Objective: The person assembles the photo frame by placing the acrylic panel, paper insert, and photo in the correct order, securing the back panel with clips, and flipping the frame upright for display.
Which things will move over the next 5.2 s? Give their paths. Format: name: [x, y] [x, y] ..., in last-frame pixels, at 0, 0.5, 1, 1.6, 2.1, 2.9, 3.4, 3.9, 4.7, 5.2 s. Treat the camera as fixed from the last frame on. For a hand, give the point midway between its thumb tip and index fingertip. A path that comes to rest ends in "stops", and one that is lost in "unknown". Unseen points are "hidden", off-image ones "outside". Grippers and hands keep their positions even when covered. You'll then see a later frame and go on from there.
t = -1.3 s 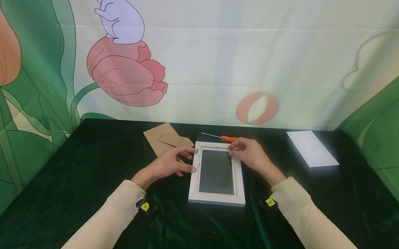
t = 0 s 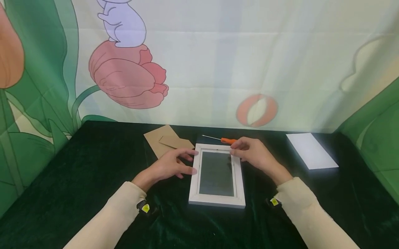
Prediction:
white paper sheet: [311, 151] [311, 151] [311, 151] [311, 151] [311, 151] [311, 151] [311, 151] [311, 152] [312, 141] [302, 134]
right hand: [229, 148] [240, 139] [258, 129] [279, 129] [293, 130] [313, 137] [315, 144] [314, 149] [317, 136] [307, 128]

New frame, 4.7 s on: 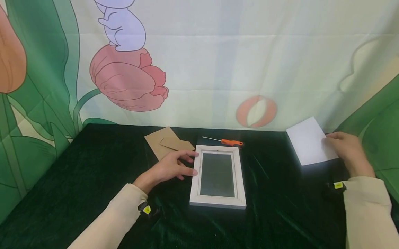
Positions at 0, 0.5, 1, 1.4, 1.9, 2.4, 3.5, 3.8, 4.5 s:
white paper sheet: [311, 141] [300, 134] [288, 124] [268, 124] [249, 129] [233, 137] [218, 154] stops
right hand: [318, 137] [307, 129] [294, 126] [276, 126] [258, 130] [244, 137] [230, 150] [230, 153] [226, 155]

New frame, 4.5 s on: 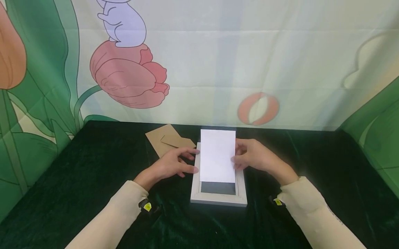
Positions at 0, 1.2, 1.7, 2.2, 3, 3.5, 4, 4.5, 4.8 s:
white paper sheet: [218, 156] [219, 167] [218, 168] [218, 168] stops

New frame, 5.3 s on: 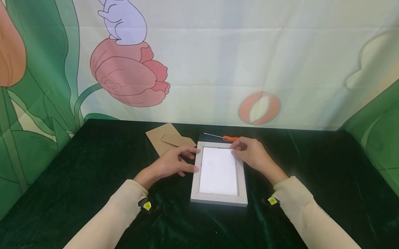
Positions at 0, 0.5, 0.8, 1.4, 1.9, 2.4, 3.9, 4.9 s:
left hand: [199, 157] [199, 157] [199, 157] [199, 156] [188, 145] [173, 128] [155, 130] [156, 133]

